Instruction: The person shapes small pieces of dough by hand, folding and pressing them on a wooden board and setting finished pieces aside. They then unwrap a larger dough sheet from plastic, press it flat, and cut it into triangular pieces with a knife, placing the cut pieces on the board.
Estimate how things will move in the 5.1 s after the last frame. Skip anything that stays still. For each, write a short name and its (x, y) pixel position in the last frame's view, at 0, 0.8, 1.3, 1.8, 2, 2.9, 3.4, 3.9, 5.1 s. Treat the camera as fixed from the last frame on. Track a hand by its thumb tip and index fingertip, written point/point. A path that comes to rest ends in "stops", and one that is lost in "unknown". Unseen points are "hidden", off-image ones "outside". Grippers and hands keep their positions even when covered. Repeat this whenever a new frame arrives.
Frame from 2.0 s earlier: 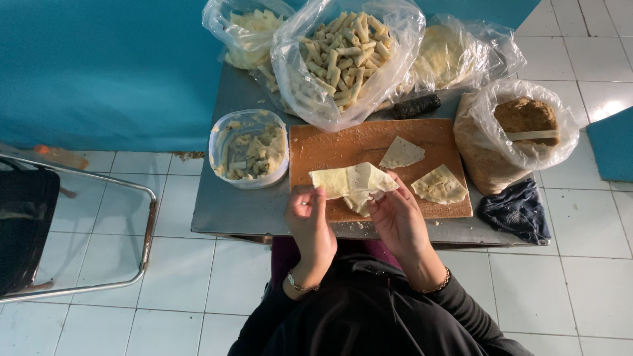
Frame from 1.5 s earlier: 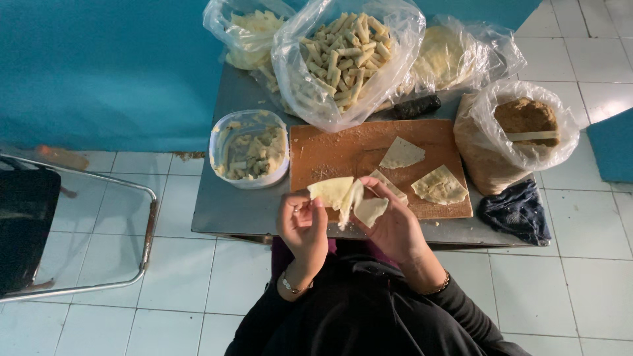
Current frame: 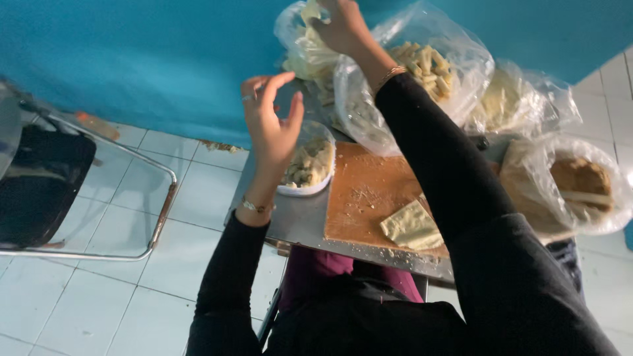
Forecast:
left hand: (298, 94)/(291, 76) (325, 199)/(329, 192) (398, 256)/(401, 223) (405, 252)/(400, 233) (404, 252)/(399, 236) (403, 252)/(401, 239) (402, 251)/(408, 223) (399, 249)/(403, 228) (394, 251)/(408, 228)

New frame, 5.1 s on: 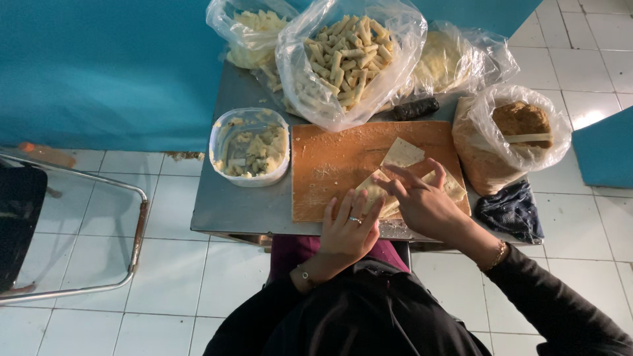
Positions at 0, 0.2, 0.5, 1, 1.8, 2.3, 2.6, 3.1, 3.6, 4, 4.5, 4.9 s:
left hand: (372, 221)/(381, 197) (374, 221)/(382, 197) (372, 223)/(376, 203) (372, 225)/(371, 211) (372, 225)/(371, 214) (371, 225)/(370, 216) (376, 228)/(375, 201) (428, 227)/(426, 194) (438, 217)/(435, 191) (439, 216)/(438, 188) (439, 216)/(438, 189) (439, 215)/(430, 195)
right hand: (403, 199)/(377, 176) (406, 193)/(379, 171) (388, 204)/(379, 189) (361, 200)/(347, 185) (280, 168)/(259, 147) (284, 167)/(263, 144) (327, 169)/(315, 137) (467, 182)/(474, 164) (457, 192)/(445, 182) (458, 199)/(442, 172) (461, 191)/(454, 179) (447, 199)/(440, 188)

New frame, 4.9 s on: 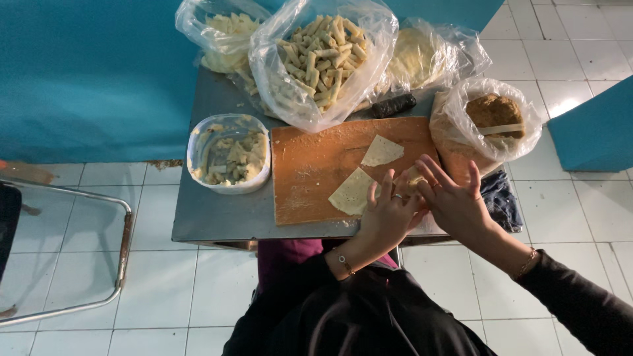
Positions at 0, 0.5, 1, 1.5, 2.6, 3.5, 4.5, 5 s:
left hand: (424, 208)/(414, 189) (410, 198)/(400, 168) (398, 190)/(389, 164) (399, 189)/(387, 164) (363, 218)/(365, 205) (363, 221)/(367, 199) (313, 230)/(315, 223) (343, 221)/(347, 214)
right hand: (431, 193)/(424, 182) (414, 158)/(407, 125) (399, 163)/(382, 147) (394, 172)/(377, 154) (386, 210)/(373, 179) (386, 214)/(376, 186) (349, 221)/(352, 199) (504, 148)/(523, 150)

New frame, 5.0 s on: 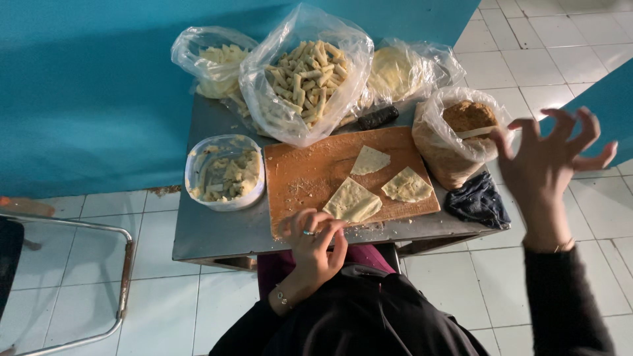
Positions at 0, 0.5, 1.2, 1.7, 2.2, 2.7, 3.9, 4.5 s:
pale plastic spoon: (477, 132) (474, 130) (499, 132) (382, 194) (378, 191) (411, 183) (433, 184) (481, 131)
left hand: (340, 231)/(343, 224) (325, 217)/(329, 207) (325, 213)/(330, 204) (342, 223)/(350, 204) (345, 225)/(351, 208) (366, 215)/(370, 198) (392, 204)/(406, 190) (401, 202)/(402, 188)
right hand: (487, 150)/(506, 150) (467, 136)/(474, 134) (525, 140)/(522, 150) (405, 190)/(408, 185) (399, 189)/(403, 184) (440, 182)/(442, 176) (460, 191)/(466, 191) (504, 144)/(508, 149)

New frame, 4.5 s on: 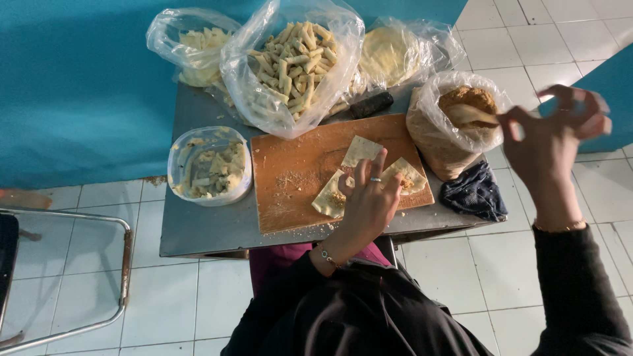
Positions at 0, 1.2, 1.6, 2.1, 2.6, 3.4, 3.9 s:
pale plastic spoon: (480, 117) (409, 122) (382, 131) (379, 129) (387, 124) (465, 105) (465, 105)
left hand: (396, 192)/(397, 177) (354, 166)/(360, 153) (353, 162)/(360, 145) (351, 163)/(356, 144) (352, 161)/(355, 151) (323, 205)/(308, 203) (324, 205)/(321, 199)
right hand: (505, 130)/(509, 135) (438, 112)/(439, 108) (399, 122)/(401, 118) (395, 118)/(398, 112) (409, 112)/(411, 107) (397, 189)/(413, 174) (357, 200)/(372, 192)

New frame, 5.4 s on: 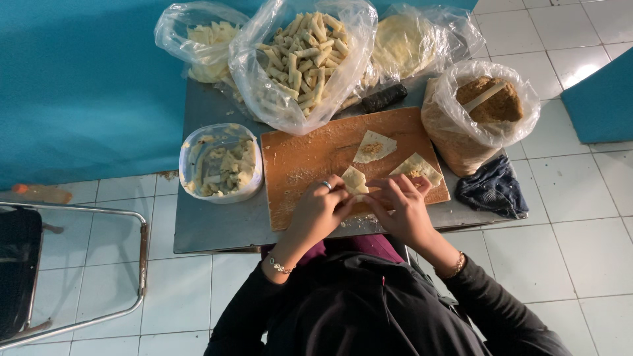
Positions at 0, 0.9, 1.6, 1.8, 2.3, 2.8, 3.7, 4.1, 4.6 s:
triangular dough wrapper: (354, 184) (354, 184) (352, 180) (352, 179) (350, 176) (350, 175) (346, 164) (339, 160) hidden
left hand: (353, 202)/(348, 198) (344, 205)/(347, 197) (352, 199)/(353, 189) (354, 196)/(350, 188) (347, 192)/(348, 186) (345, 188)/(347, 182) (332, 182)/(337, 158) (321, 184)/(323, 167) (378, 182)/(369, 178)
right hand: (366, 201)/(370, 189) (367, 203)/(364, 191) (363, 196)/(358, 189) (361, 199)/(360, 189) (367, 192)/(357, 184) (366, 189)/(355, 180) (363, 180)/(353, 163) (351, 164)/(344, 155) (384, 117)/(385, 87)

